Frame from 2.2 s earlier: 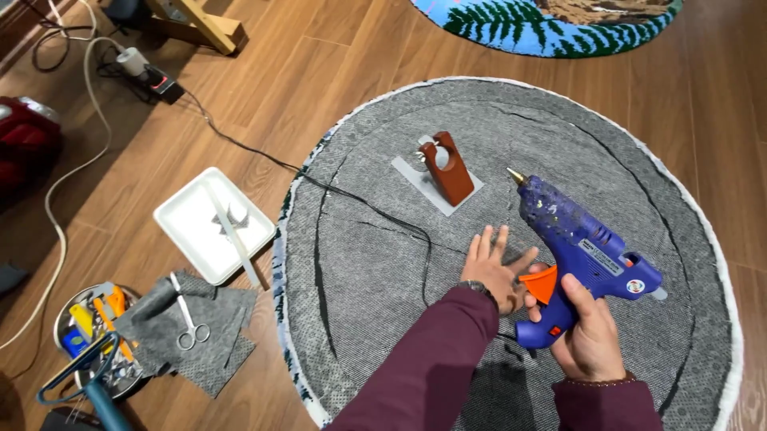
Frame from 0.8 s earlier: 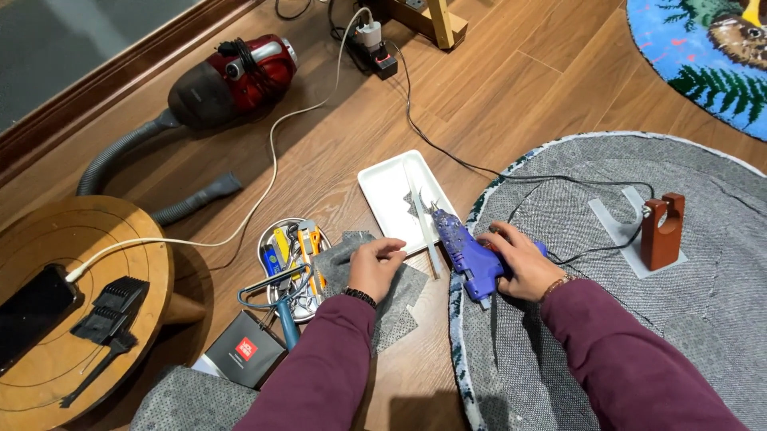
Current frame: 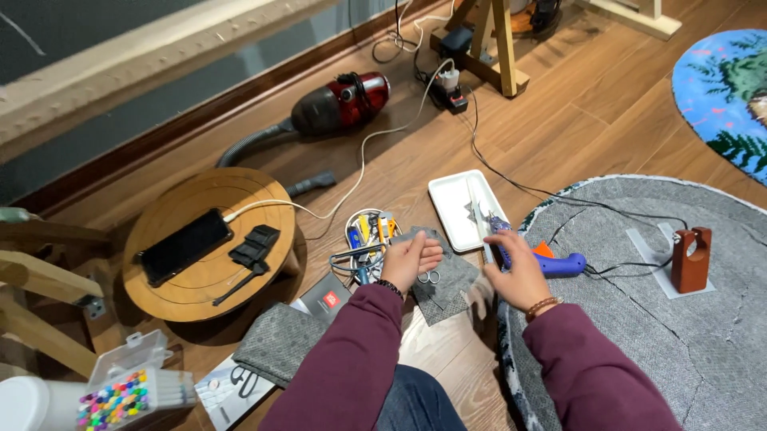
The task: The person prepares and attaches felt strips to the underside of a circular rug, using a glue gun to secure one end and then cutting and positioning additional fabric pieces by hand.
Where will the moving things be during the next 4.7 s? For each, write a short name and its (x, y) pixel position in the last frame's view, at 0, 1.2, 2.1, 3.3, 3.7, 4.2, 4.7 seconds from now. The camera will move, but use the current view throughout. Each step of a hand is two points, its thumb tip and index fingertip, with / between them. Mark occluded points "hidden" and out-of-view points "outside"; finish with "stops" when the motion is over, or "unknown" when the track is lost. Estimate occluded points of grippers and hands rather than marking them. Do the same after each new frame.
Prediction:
left hand: (422, 232)/(436, 243) (188, 288)/(170, 240) (323, 252)/(323, 249) (451, 235)/(466, 247) (443, 237)/(473, 228) (423, 245)/(416, 269) (399, 266)/(396, 272)
right hand: (491, 268)/(483, 242) (400, 264)/(396, 249) (397, 269)/(395, 254) (445, 243)/(447, 224) (483, 225)/(487, 221) (501, 260)/(499, 254) (466, 296)/(466, 287)

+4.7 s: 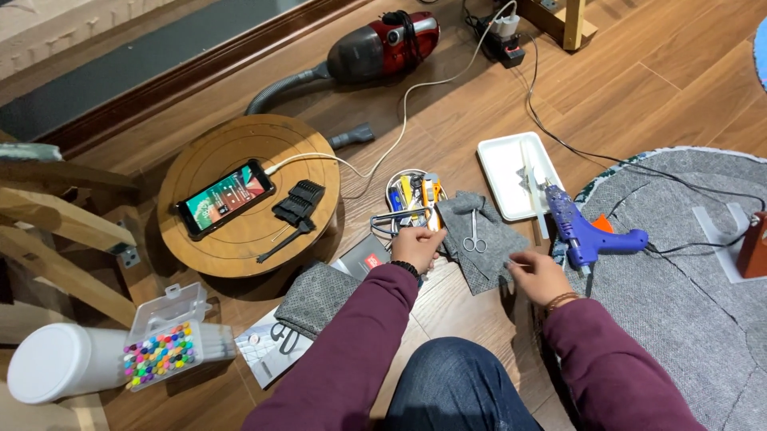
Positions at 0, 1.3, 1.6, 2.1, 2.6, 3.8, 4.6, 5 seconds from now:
small metal scissors: (473, 233) (498, 284) (493, 283) (492, 308) stops
long gray felt strip: (472, 239) (442, 191) (443, 189) (474, 195) (542, 223) outside (734, 419) (718, 419)
left hand: (443, 231)/(438, 237) (425, 160)/(432, 156) (415, 162)/(421, 159) (442, 144)/(450, 140) (448, 183)/(447, 182) (621, 279)/(599, 302) (604, 309)/(600, 320) (589, 312)/(590, 312)
right hand: (509, 266)/(508, 257) (485, 318)/(499, 309) (474, 288)/(488, 273) (497, 252)/(500, 234) (665, 281)/(661, 258) outside outside outside

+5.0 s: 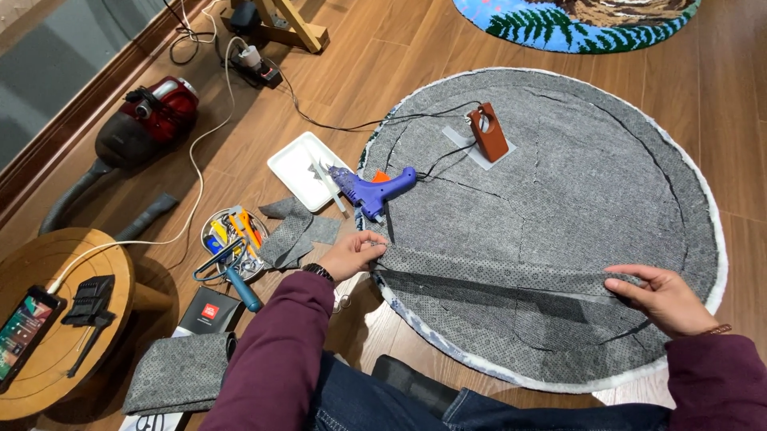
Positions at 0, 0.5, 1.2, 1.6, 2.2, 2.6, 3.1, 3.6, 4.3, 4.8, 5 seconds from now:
long gray felt strip: (494, 272) (492, 271) (494, 279) (493, 279) (494, 287) (505, 278) (492, 262) (477, 259) (517, 277) (586, 293) (586, 292)
shorter gray felt strip: (285, 237) (285, 237) (285, 237) (285, 237) (285, 237) hidden hidden hidden (368, 238) (444, 274) (448, 273)
gray felt scraps: (312, 225) (312, 225) (312, 225) (312, 225) (312, 225) (312, 225) (315, 226) (322, 229) (364, 256) (437, 297) (438, 299)
left hand: (384, 248)/(387, 247) (383, 246)/(387, 248) (385, 249)/(386, 252) (387, 250)/(389, 253) (396, 263)/(395, 261) (317, 230)/(308, 220) (317, 232)/(291, 219) (306, 229)/(304, 225) (354, 210)/(363, 200) (430, 255)/(410, 238) (443, 256)/(415, 238)
right hand: (611, 287)/(603, 271) (600, 291)/(594, 279) (599, 315)/(584, 294) (600, 315)/(585, 293) (601, 310)/(590, 292) (596, 305)/(591, 288) (569, 289)/(570, 280) (510, 293)/(526, 294) (545, 279)/(538, 272) (576, 324)/(601, 306) (564, 303)/(594, 294)

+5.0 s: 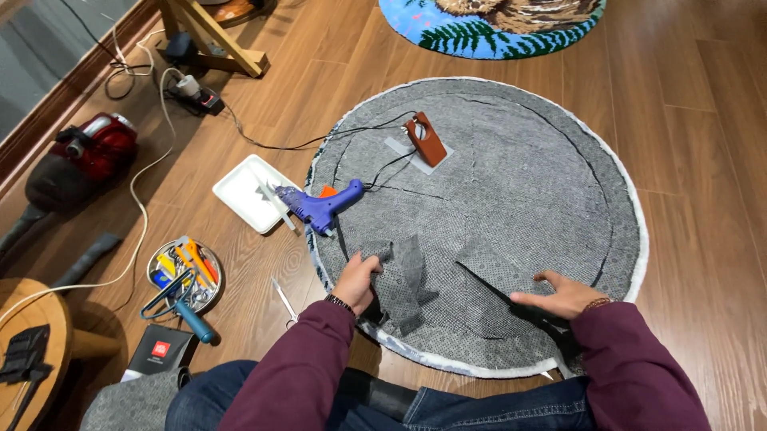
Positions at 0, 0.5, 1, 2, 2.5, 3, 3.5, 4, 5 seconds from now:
long gray felt strip: (518, 285) (497, 274) (497, 274) (497, 274) (497, 274) (515, 288) (570, 282) (583, 302) (583, 302)
shorter gray felt strip: (399, 281) (411, 265) (403, 266) (425, 222) (559, 194) (558, 203) (558, 203) (545, 209) (593, 238)
gray felt scraps: (395, 308) (410, 296) (406, 297) (393, 236) (384, 209) (345, 201) (396, 242) (388, 250) (401, 251)
left hand: (393, 265)/(368, 250) (400, 250)/(374, 245) (377, 259)/(370, 252) (367, 206)/(378, 197) (354, 201)/(376, 197) (352, 192)/(328, 176) (391, 214)/(399, 212) (390, 250)/(394, 264) (530, 234)/(525, 230)
right hand: (508, 297)/(538, 284) (499, 232)/(506, 216) (466, 202)/(468, 186) (437, 220)/(435, 209) (620, 188)/(625, 182) (499, 299)/(522, 278) (564, 280)/(551, 268) (592, 222)/(595, 202) (624, 240)/(614, 242)

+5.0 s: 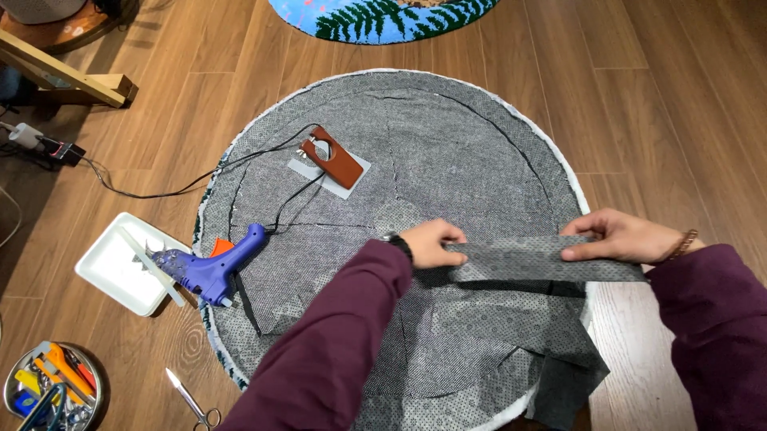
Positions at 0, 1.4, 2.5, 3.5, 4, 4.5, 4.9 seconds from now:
shorter gray felt strip: (533, 260) (505, 219) (504, 219) (504, 221) (512, 219) stops
left hand: (465, 260)/(460, 255) (417, 229)/(405, 218) (480, 252)/(455, 220) (461, 236)/(429, 209) (408, 236)/(401, 209) stops
right hand: (567, 256)/(557, 258) (578, 209)/(582, 211) (534, 233)/(542, 202) (531, 243)/(535, 211) (447, 223)/(441, 200) (432, 238)/(425, 224) (429, 235)/(423, 224)

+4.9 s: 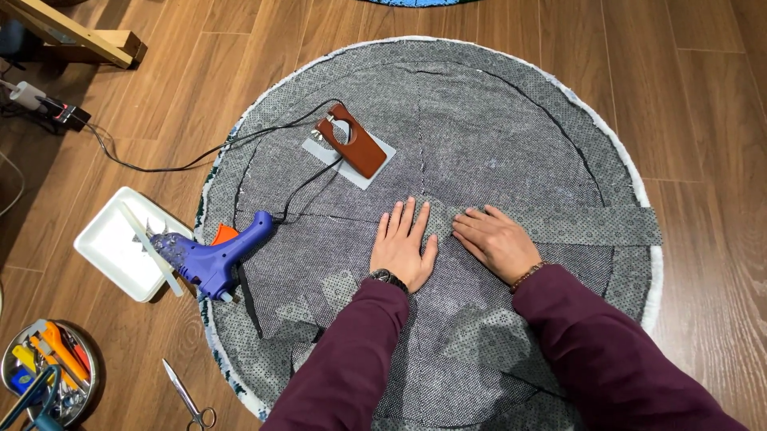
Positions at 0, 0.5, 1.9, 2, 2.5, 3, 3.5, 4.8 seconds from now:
long gray felt strip: (497, 338) (497, 338) (497, 338) (497, 338) (497, 338) (497, 338) (497, 338) (494, 359)
shorter gray felt strip: (554, 225) (554, 225) (554, 225) (554, 225) (544, 225) (547, 224) (546, 225) (558, 241)
left hand: (435, 236)/(426, 204) (434, 236)/(427, 205) (438, 237)/(426, 204) (437, 238)/(426, 204) (495, 248)/(487, 208) (507, 253)/(491, 212) (509, 255)/(499, 214) (429, 259)/(429, 253)
right hand: (456, 237)/(451, 224) (454, 227)/(447, 209) (442, 256)/(442, 211) (448, 253)/(451, 209) (635, 226)/(651, 206) (653, 231)/(651, 226) (592, 240)/(598, 206) (546, 419)/(540, 394)

